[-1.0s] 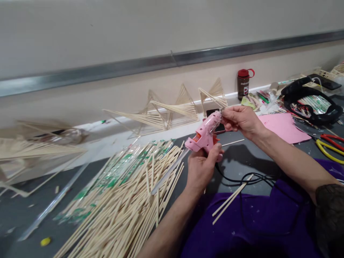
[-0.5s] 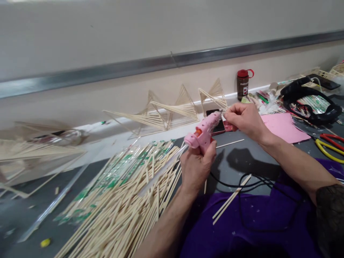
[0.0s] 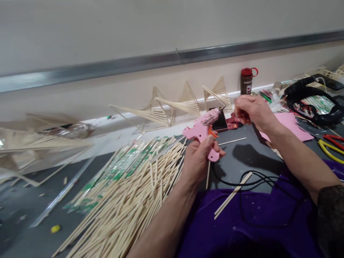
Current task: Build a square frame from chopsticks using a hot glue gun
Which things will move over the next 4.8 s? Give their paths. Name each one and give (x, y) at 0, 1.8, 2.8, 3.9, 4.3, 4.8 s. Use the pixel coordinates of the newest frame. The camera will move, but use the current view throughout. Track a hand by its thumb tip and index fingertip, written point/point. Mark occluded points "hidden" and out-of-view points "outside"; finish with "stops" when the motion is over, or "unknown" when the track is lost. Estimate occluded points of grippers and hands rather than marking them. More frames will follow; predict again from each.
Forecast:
pink hot glue gun: (203, 130) (211, 132) (219, 137) (222, 120) (223, 118) (223, 120)
wooden chopstick: (208, 174) (208, 174) (208, 174) (208, 174) (210, 168) (192, 159)
left hand: (218, 134)/(217, 137) (226, 139)/(223, 139) (231, 143)/(229, 144) (221, 143)/(215, 126) (215, 155)/(210, 160) (198, 145)/(196, 140)
right hand: (232, 102)/(240, 112) (270, 93)/(272, 96) (236, 115)/(237, 120) unknown

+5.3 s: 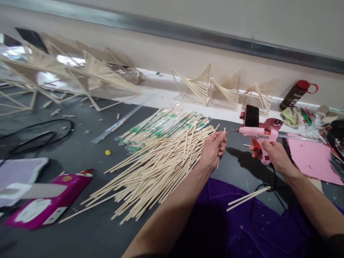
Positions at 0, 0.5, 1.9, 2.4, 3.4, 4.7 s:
pink hot glue gun: (260, 136) (262, 136) (261, 138) (260, 138) (243, 138) (239, 135)
wooden chopstick: (221, 148) (227, 148) (229, 150) (229, 149) (238, 156) (234, 150)
left hand: (230, 133)/(226, 135) (234, 135)/(230, 139) (238, 139)/(232, 140) (237, 139)/(231, 141) (253, 154)/(247, 151) (248, 150)/(242, 150)
right hand: (260, 140)/(252, 144) (259, 142)/(255, 150) (256, 143)/(260, 158) (255, 144)/(259, 158) (247, 148)/(245, 146) (287, 115)/(288, 120)

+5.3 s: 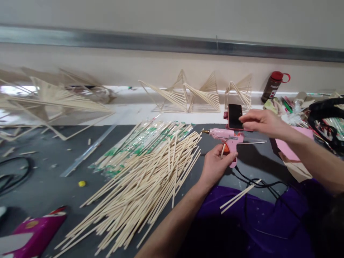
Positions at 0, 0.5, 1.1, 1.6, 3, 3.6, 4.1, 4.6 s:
pink hot glue gun: (227, 138) (224, 136) (225, 137) (219, 134) (224, 136) (247, 129) (243, 133) (243, 137)
wooden chopstick: (222, 153) (219, 152) (219, 153) (216, 158) (219, 153) (218, 161) (217, 157) (219, 152)
left hand: (238, 154)/(232, 154) (235, 152)/(231, 153) (236, 150)/(231, 151) (231, 145)/(225, 147) (236, 149)/(231, 149) (227, 142)/(227, 143) (222, 143)/(224, 150) (222, 143)/(228, 144)
right hand: (245, 124)/(240, 124) (234, 127)/(235, 131) (237, 131)/(239, 132) (292, 109)/(301, 106) (242, 130)/(243, 132) (238, 138)/(235, 133) (236, 140)/(237, 144) (235, 144)/(237, 148)

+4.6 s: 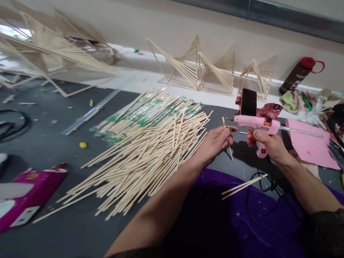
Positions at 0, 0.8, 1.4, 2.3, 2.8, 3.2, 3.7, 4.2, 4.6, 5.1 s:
wooden chopstick: (227, 138) (227, 140) (227, 140) (226, 142) (219, 128) (216, 138) (219, 134) stops
left hand: (233, 129)/(238, 132) (234, 129)/(238, 133) (234, 129)/(238, 134) (235, 130)/(232, 129) (228, 121)/(229, 125) (227, 120)/(220, 126) (229, 122)/(224, 128) stops
right hand: (250, 132)/(248, 137) (249, 132)/(254, 143) (247, 132)/(257, 144) (250, 133)/(244, 134) (255, 131)/(245, 133) (253, 130)/(245, 138) (252, 130)/(250, 142) (249, 131)/(252, 145) (251, 130)/(249, 142) (250, 129)/(250, 142)

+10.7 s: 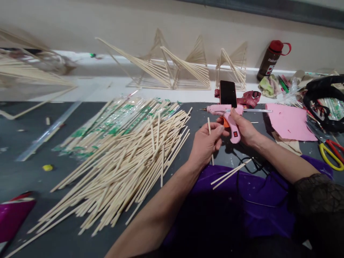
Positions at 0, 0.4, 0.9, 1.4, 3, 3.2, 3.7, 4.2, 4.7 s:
pink hot glue gun: (227, 115) (221, 122) (213, 119) (213, 121) (193, 107) (191, 109) (193, 112) (198, 116) (202, 116)
wooden chopstick: (211, 140) (213, 143) (207, 139) (209, 140) (191, 129) (192, 132) (192, 134) (196, 136) (196, 136)
left hand: (227, 125)/(220, 130) (232, 131)/(222, 136) (225, 127)/(218, 131) (224, 123)/(222, 132) (192, 104)/(199, 120) (201, 106)/(205, 121) (202, 111)/(205, 124) (211, 116)/(209, 127) (214, 119)/(205, 129)
right hand: (225, 104)/(219, 122) (215, 118)/(213, 132) (226, 115)/(226, 111) (229, 112)/(230, 111) (242, 127)/(247, 129) (228, 126)/(233, 128) (206, 132)/(209, 133) (211, 133)/(213, 136) (209, 129)/(213, 133)

